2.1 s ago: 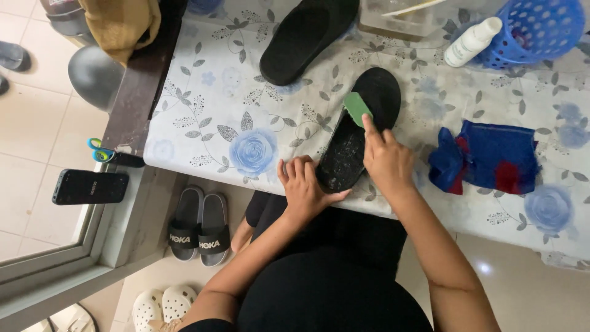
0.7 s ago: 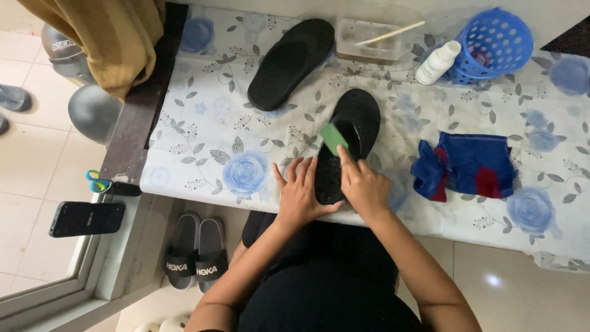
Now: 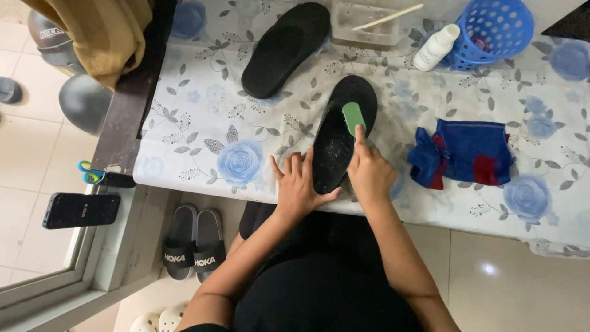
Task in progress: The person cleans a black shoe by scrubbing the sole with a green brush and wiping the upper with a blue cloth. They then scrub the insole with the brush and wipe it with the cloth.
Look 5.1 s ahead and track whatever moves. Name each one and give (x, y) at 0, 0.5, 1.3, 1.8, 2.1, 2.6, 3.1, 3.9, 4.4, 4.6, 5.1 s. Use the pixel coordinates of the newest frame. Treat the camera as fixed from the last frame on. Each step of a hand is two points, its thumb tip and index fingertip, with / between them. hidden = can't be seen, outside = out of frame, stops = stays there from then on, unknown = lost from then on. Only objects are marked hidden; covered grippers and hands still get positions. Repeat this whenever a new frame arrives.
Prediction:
green scrub brush: (355, 121) (360, 133) (358, 149) (349, 98) (366, 144) (359, 120) (346, 110) (352, 87) (333, 98) (329, 108) (317, 137)
left hand: (338, 193)/(310, 148) (338, 193)/(310, 150) (339, 192)/(309, 149) (340, 192)/(310, 149) (340, 193)/(309, 150) (339, 192)/(309, 150) (339, 193)/(308, 150) (339, 191)/(309, 151) (339, 194)/(309, 151) (339, 192)/(297, 145) (339, 196)/(308, 147)
right hand: (357, 146)/(356, 127) (361, 163)/(363, 140) (355, 182)/(359, 156) (355, 119)/(352, 101) (375, 170)/(373, 150) (373, 141)/(367, 124) (356, 134)/(348, 115) (365, 91)/(361, 95) (344, 93)/(350, 102) (312, 144)/(317, 152) (327, 150)/(334, 159)

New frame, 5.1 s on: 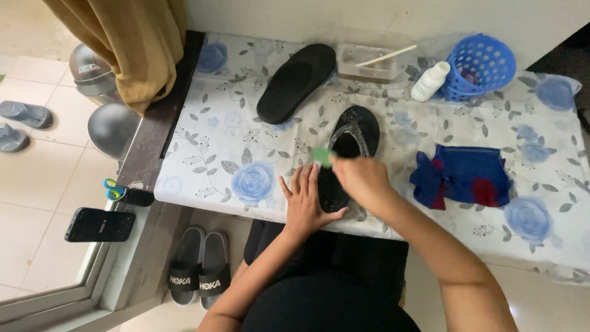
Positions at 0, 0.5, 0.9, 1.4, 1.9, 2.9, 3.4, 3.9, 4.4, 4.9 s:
green scrub brush: (324, 157) (362, 138) (359, 114) (370, 170) (372, 154) (368, 175) (369, 173) (369, 168) (371, 148) (365, 156)
black flip-flop: (348, 153) (348, 159) (348, 159) (349, 159) (348, 159) (346, 163) (343, 167) (341, 163) (338, 158) (339, 157)
left hand: (344, 213)/(315, 166) (343, 212)/(322, 167) (345, 213)/(323, 167) (345, 211)/(320, 164) (344, 212)/(322, 166) (341, 215)/(322, 171) (339, 217)/(321, 175) (342, 210)/(319, 178) (338, 208)/(325, 179) (338, 207)/(324, 179)
right hand: (333, 168)/(340, 178) (370, 157)/(368, 144) (366, 127)/(362, 117) (366, 198)/(374, 179) (366, 180)/(376, 164) (361, 202)/(373, 182) (363, 202)/(375, 181) (362, 198)/(373, 176) (362, 184)/(372, 155) (362, 192)/(368, 162)

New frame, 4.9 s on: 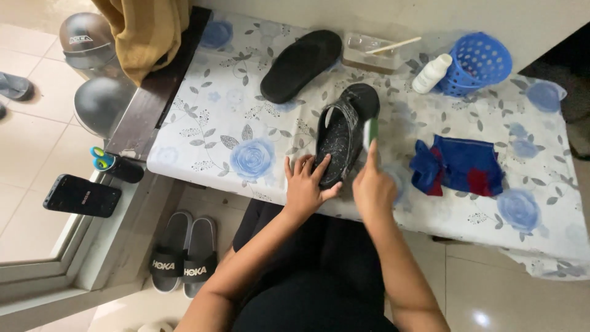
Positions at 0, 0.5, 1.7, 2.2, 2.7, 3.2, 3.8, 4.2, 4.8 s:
green scrub brush: (371, 136) (357, 180) (345, 195) (340, 205) (315, 180) (320, 185) (330, 189) (330, 190) (360, 201)
left hand: (341, 185)/(328, 157) (345, 192)/(331, 161) (325, 192)/(326, 168) (325, 190)/(322, 161) (299, 165)/(291, 140) (300, 168)/(293, 143) (325, 171)/(315, 157) (326, 171)/(318, 155) (320, 155)/(316, 153)
right hand: (366, 171)/(373, 141) (355, 215)/(361, 187) (340, 224)/(348, 200) (337, 229)/(336, 215) (328, 202)/(317, 185) (329, 200)/(337, 189) (339, 203)/(360, 211) (341, 201)/(362, 208) (376, 212)/(379, 226)

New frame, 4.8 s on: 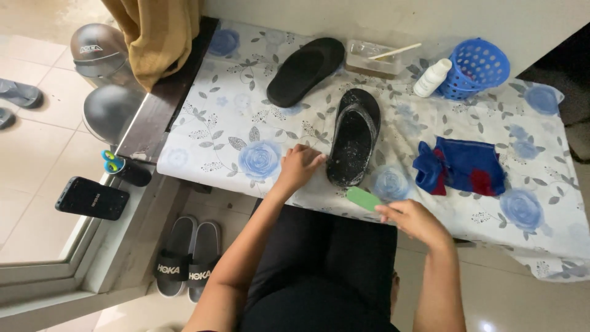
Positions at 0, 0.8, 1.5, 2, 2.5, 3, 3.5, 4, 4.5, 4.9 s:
green scrub brush: (366, 200) (335, 187) (327, 168) (349, 173) (359, 163) (346, 159) (344, 151) (349, 172) (354, 173) (358, 159)
left hand: (326, 155)/(322, 155) (288, 184)/(284, 154) (294, 175)/(287, 147) (343, 184)/(334, 155) (360, 202)/(330, 151) (349, 198)/(329, 146) (346, 194)/(334, 150) (352, 198)/(333, 146) stops
right hand: (382, 211)/(385, 225) (347, 199)/(347, 196) (339, 177)/(335, 171) (363, 181)/(359, 173) (371, 176)/(369, 167) (349, 176)/(353, 165) (348, 173)/(353, 158) (353, 196)/(357, 176) (352, 204)/(362, 178) (351, 135)/(361, 128)

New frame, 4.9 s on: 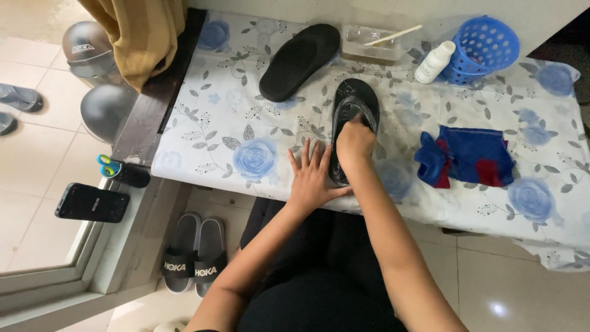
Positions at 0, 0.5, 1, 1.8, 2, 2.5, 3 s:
green scrub brush: (355, 154) (360, 138) (358, 160) (363, 126) (362, 122) (360, 125) (358, 139)
right hand: (348, 129)/(358, 120) (344, 167)/(367, 144) (345, 190)/(365, 164) (351, 144)/(358, 137) (349, 135)/(363, 127) (351, 142)/(362, 128) (355, 166)/(366, 138)

